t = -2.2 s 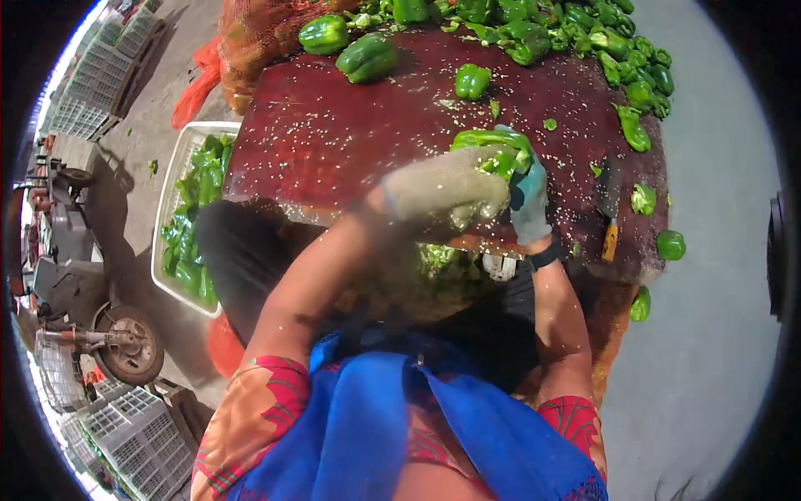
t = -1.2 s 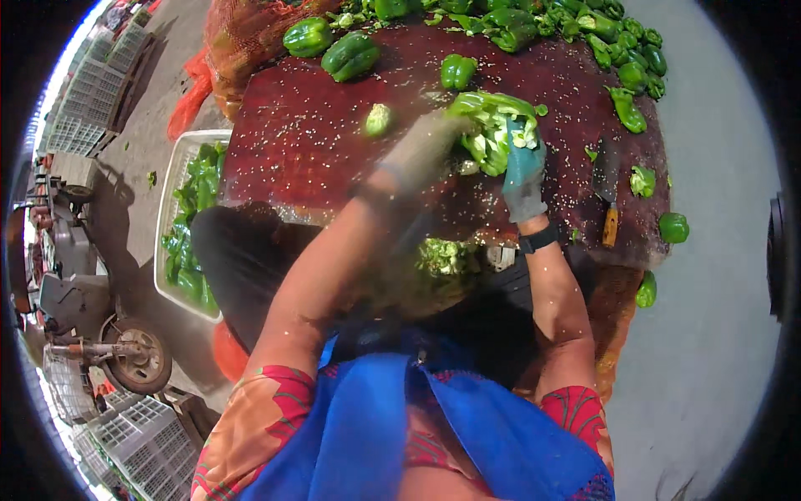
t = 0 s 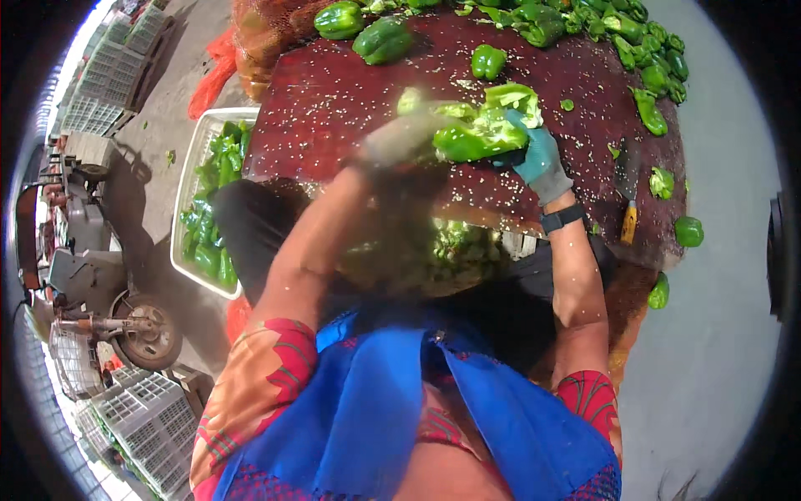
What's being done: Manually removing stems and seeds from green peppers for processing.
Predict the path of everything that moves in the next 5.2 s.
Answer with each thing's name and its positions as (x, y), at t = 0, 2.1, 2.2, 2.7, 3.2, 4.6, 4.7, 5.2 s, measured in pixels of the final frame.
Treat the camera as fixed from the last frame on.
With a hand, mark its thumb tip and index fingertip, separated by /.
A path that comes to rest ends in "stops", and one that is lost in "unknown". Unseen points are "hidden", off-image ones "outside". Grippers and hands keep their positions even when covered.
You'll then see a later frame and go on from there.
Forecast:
large green pepper section: (478, 135) (473, 33) (471, 42) (516, 102) (530, 130) (538, 113) (539, 112) (534, 118)
smaller green pepper section: (514, 103) (558, 40) (562, 58) (562, 86) (570, 107) (579, 95) stops
left hand: (465, 129)/(480, 123) (459, 37)/(433, 18) (456, 50)/(433, 32) (502, 110)/(481, 96) (525, 116)/(514, 112) (539, 118)/(522, 106) (539, 114)/(520, 107) (528, 114)/(526, 112)
right hand: (515, 123)/(505, 104) (554, 48)/(539, 32) (560, 67)/(545, 52) (557, 91)/(535, 73) (555, 109)/(537, 95) (563, 98)/(547, 83) stops

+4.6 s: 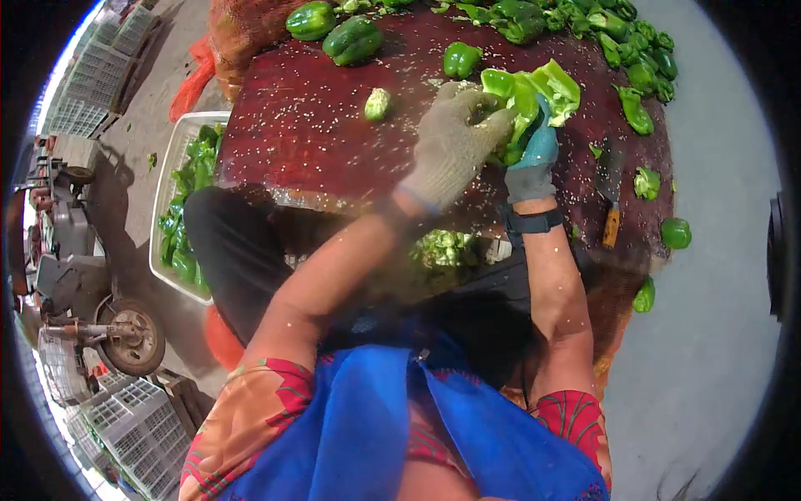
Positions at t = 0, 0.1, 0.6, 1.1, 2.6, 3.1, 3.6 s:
large green pepper section: (511, 110) (512, 109) (506, 116) (526, 115) (507, 110) (494, 112) (485, 89)
smaller green pepper section: (556, 90) (558, 88) (552, 88) (578, 90) (539, 81) (555, 97) (548, 93)
left hand: (508, 116)/(492, 103) (509, 111)/(491, 104) (498, 111)/(498, 110) (470, 84)/(456, 65) (500, 131)/(490, 120) (482, 103)/(488, 106) (528, 125)/(535, 129)
right hand: (538, 94)/(522, 79) (542, 95)/(523, 82) (540, 97)/(522, 83) (562, 100)/(540, 79) (533, 96)/(511, 82) (546, 99)/(523, 82) (536, 101)/(512, 88)

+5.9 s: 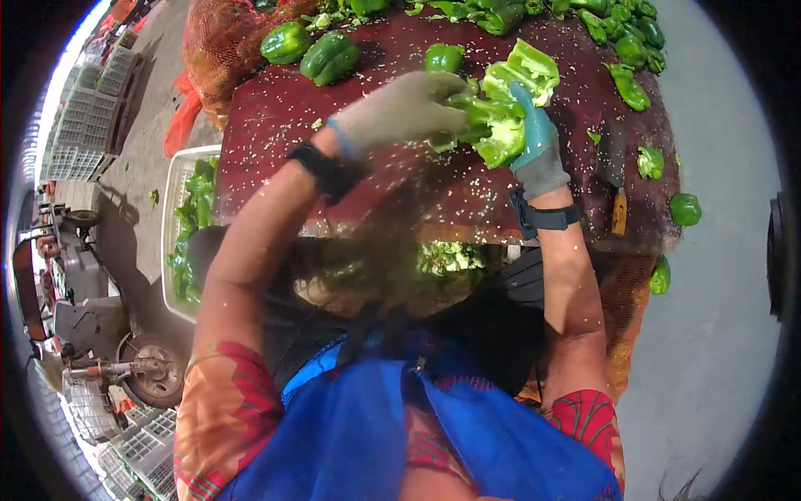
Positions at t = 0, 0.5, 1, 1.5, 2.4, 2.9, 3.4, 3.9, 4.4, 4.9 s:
large green pepper section: (491, 128) (347, 16) (400, 13) (362, 40) (393, 145) (396, 190) (433, 155) (387, 143) (310, 152) (318, 225)
smaller green pepper section: (526, 73) (600, 67) outside (540, 14) (442, 99) (440, 106) (502, 101) (495, 70) (465, 41) (378, 118)
left hand: (472, 123)/(472, 101) (379, 33)/(380, 3) (406, 19)/outside (352, 60)/(356, 43) (379, 155)/(354, 122) (400, 152)/(406, 139) (352, 142)/(346, 120) (373, 139)/(370, 97) (312, 144)/(304, 91) (309, 228)/(337, 167)
right hand: (516, 92)/(495, 78) (585, 68)/(560, 50) (438, 9)/outside (526, 33)/(519, 8) (430, 107)/(406, 102) (425, 115)/(402, 107) (487, 110)/(466, 94) (471, 102)/(473, 74) (471, 64)/(420, 65) (405, 154)/(398, 165)

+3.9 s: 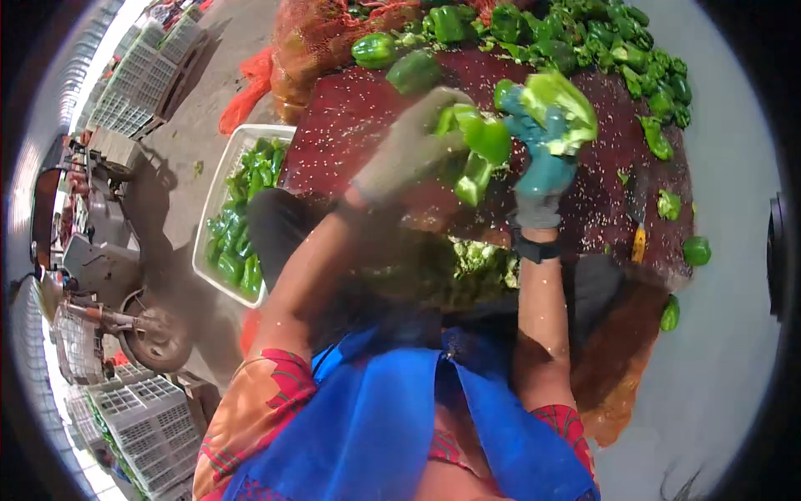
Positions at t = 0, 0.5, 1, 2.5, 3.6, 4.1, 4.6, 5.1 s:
large green pepper section: (477, 145) (424, 129) (398, 194) (378, 172) (362, 177) stops
smaller green pepper section: (561, 108) (547, 81) (475, 124) (513, 167) (500, 149) (488, 156) (492, 157) (514, 149)
left hand: (466, 140)/(467, 108) (430, 126)/(436, 85) (420, 184)/(446, 148) (376, 167)/(366, 159) (525, 170)/(528, 177) (509, 159)/(514, 164) (498, 168)/(494, 189) (481, 206)/(461, 207)
right hand: (542, 128)/(543, 109) (550, 98)/(513, 92) (492, 154)/(480, 165) (524, 164)/(517, 145) (527, 153)/(492, 137) (519, 168)/(498, 150) (506, 174)/(498, 155) (527, 160)/(521, 141)

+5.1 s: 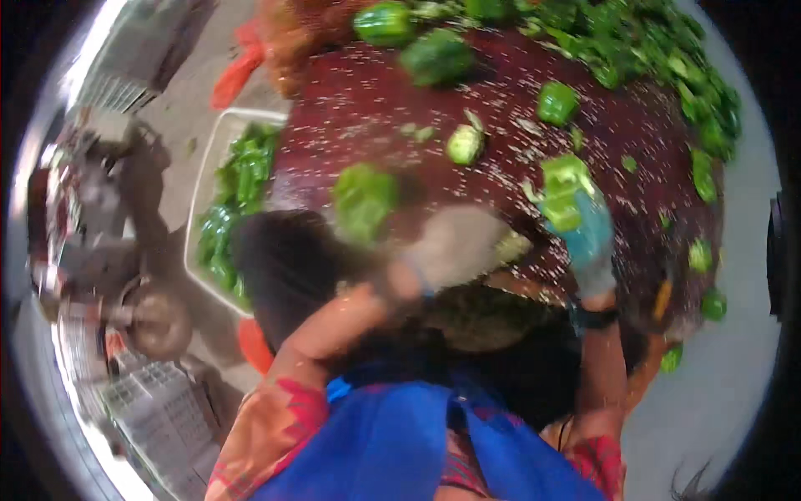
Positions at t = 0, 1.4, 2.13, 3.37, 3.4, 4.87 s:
smaller green pepper section: (563, 190) (578, 192) (597, 197) (617, 113) (639, 125) (586, 290)
left hand: (510, 252)/(486, 245) (502, 150)/(493, 137) (567, 234)/(578, 204) (618, 129)/(652, 75) (616, 109)/(638, 51) (562, 303)/(582, 243)
right hand: (576, 209)/(573, 181) (606, 200)/(585, 175) (611, 207)/(596, 182) (674, 104)/(670, 65) (662, 96)/(655, 58) unknown

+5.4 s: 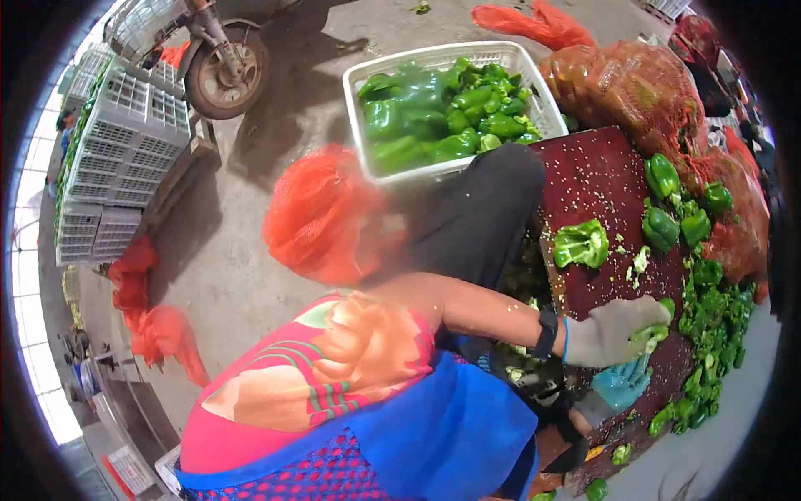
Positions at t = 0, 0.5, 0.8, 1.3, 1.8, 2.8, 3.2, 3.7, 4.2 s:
large green pepper section: (581, 244) (581, 244) (581, 244) (594, 251) (627, 269) (688, 382) (697, 319) (667, 339) (659, 335)
smaller green pepper section: (653, 328) (527, 88) hidden hidden hidden hidden hidden hidden hidden
small green pepper scrap: hidden hidden hidden hidden hidden (660, 203) (691, 272) (663, 304) hidden
left hand: (642, 352)/(652, 334) (535, 114)/(530, 97) (595, 201)/(595, 179) (592, 235)/(587, 221) (598, 285)/(622, 271) (663, 228)/(671, 220) (685, 283)/(691, 270) (677, 294)/(675, 304) (650, 342)/(665, 341)

